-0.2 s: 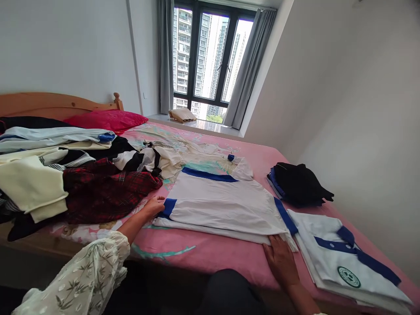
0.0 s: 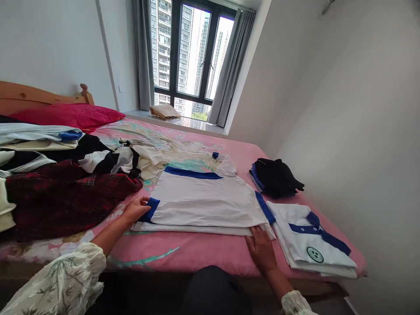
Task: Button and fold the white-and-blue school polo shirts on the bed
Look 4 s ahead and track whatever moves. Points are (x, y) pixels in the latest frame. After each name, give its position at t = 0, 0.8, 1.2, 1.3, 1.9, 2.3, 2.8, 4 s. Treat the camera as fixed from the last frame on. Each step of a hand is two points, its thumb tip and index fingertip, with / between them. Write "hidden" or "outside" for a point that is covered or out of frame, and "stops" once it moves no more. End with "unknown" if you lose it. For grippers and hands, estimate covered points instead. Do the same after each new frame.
left hand: (149, 208)/(149, 202) (172, 216)/(171, 204) (175, 215)/(173, 202) (176, 217)/(172, 201) unknown
right hand: (248, 237)/(249, 227) (202, 208)/(206, 199) (204, 208)/(209, 196) (211, 212)/(216, 200) (256, 215)/(255, 216) (257, 213)/(256, 215) (257, 217)/(258, 220) (209, 219)/(212, 205)

